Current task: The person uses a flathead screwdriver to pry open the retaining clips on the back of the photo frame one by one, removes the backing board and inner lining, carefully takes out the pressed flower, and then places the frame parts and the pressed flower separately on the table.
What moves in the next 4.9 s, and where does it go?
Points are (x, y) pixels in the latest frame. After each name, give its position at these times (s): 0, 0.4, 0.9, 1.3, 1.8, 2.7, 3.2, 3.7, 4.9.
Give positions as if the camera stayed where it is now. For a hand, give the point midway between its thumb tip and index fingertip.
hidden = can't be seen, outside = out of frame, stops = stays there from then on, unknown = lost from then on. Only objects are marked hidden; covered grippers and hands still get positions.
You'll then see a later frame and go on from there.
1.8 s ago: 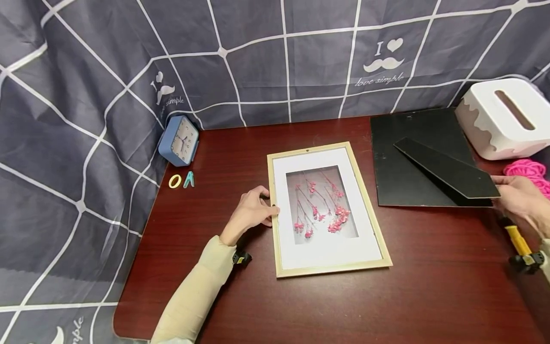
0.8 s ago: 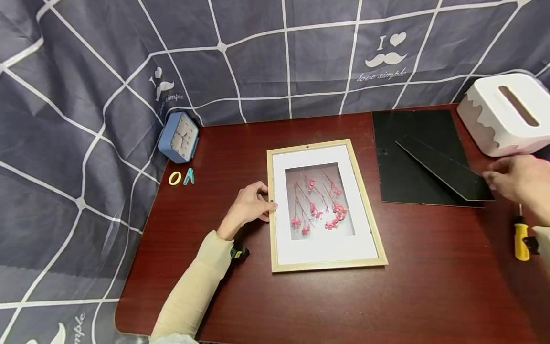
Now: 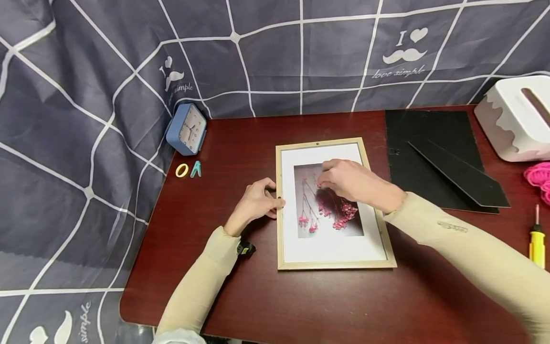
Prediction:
large branched pink flower sprig: (308, 206) (307, 207) (301, 205) (298, 206) (316, 195) (450, 217) (493, 233) (493, 233) (508, 228)
right hand: (328, 186) (317, 191) (316, 192) (315, 194) (342, 200) (457, 244) (501, 262) (503, 255) (349, 200)

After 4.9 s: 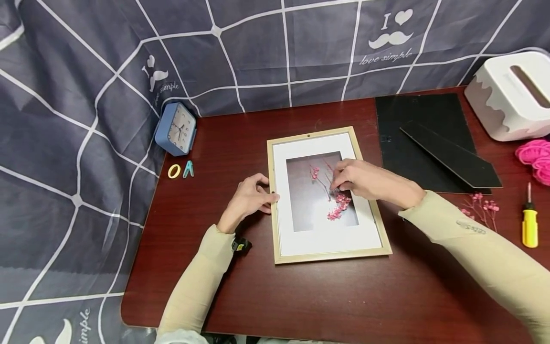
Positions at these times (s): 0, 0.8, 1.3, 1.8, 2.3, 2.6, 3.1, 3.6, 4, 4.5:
pink flower sprig with pale blossoms: (342, 200) (324, 203) (348, 199) (423, 205) (446, 208) (445, 208) stops
thin pink flower sprig: (360, 194) (360, 194) (360, 194) (360, 194) (360, 194) (360, 194) (360, 194) (360, 194) (360, 194) (342, 196)
right hand: (341, 191) (339, 197) (363, 211) (433, 222) (462, 228) (461, 228) (461, 215) (388, 188) (360, 188) (352, 191)

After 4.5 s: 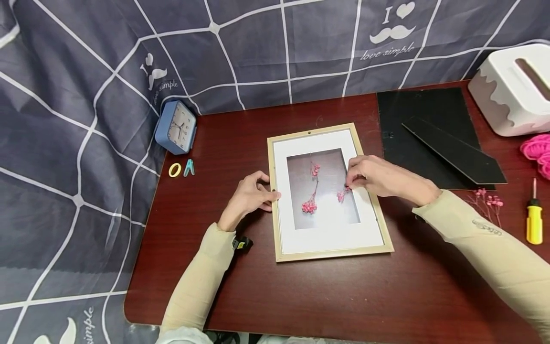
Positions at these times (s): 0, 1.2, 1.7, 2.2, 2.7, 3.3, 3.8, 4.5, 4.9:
thin pink flower sprig: (343, 194) (414, 197) (425, 200) (427, 200) hidden hidden (426, 198) stops
pink flower sprig with dense cluster: (310, 205) (310, 205) (310, 205) (310, 205) (310, 205) (309, 205) (306, 204) (313, 190) (353, 190)
right hand: (353, 189) (425, 210) (438, 214) (435, 213) (389, 193) (323, 191) (320, 196) (335, 198) (373, 205)

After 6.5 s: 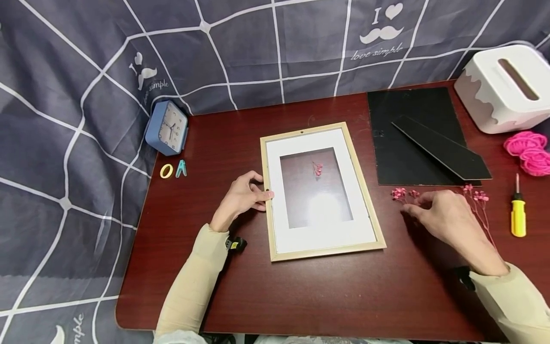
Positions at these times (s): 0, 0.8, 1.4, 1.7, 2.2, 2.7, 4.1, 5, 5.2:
tiny pink flower sprig: (318, 169) (318, 169) (314, 167) (308, 169) (305, 166) (327, 162) (402, 219) stops
right hand: (409, 207) (344, 161) (317, 162) (316, 166) (320, 166) (342, 168) (418, 229) (414, 227) (398, 227)

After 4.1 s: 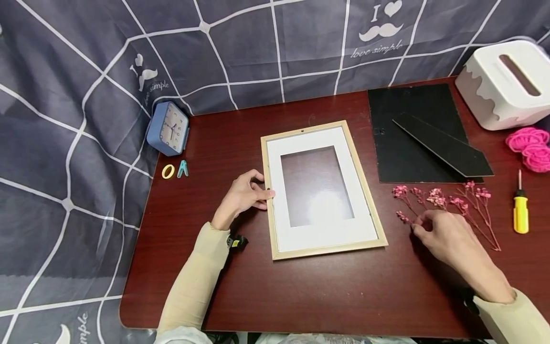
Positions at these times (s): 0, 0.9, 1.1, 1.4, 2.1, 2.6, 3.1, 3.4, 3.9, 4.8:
white mat board: (317, 186) (317, 186) (317, 186) (317, 186) (317, 186) (316, 184) (308, 184) (306, 185) (299, 178) (223, 158)
left hand: (273, 189) (273, 189) (273, 188) (274, 188) (295, 228) (298, 223) (296, 216) (278, 219) (263, 219) (191, 192)
right hand: (420, 227) (415, 225) (399, 225) (381, 236) (382, 238) (382, 227) (381, 229) stops

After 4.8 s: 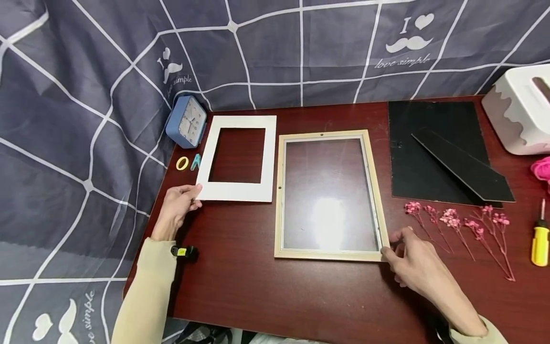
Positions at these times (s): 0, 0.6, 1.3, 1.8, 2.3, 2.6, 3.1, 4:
light wooden photo frame: (327, 194) (327, 194) (327, 194) (327, 194) (327, 194) (327, 194) (330, 203) (329, 212)
clear plastic pane: (327, 194) (327, 194) (327, 194) (327, 194) (327, 194) (327, 194) (331, 202) (368, 198)
left hand: (205, 186) (206, 187) (203, 195) (202, 197) (226, 194) (271, 215) (291, 228) (290, 235)
right hand: (389, 246) (389, 246) (389, 248) (386, 244) (384, 245) (386, 248) (396, 249) (443, 237)

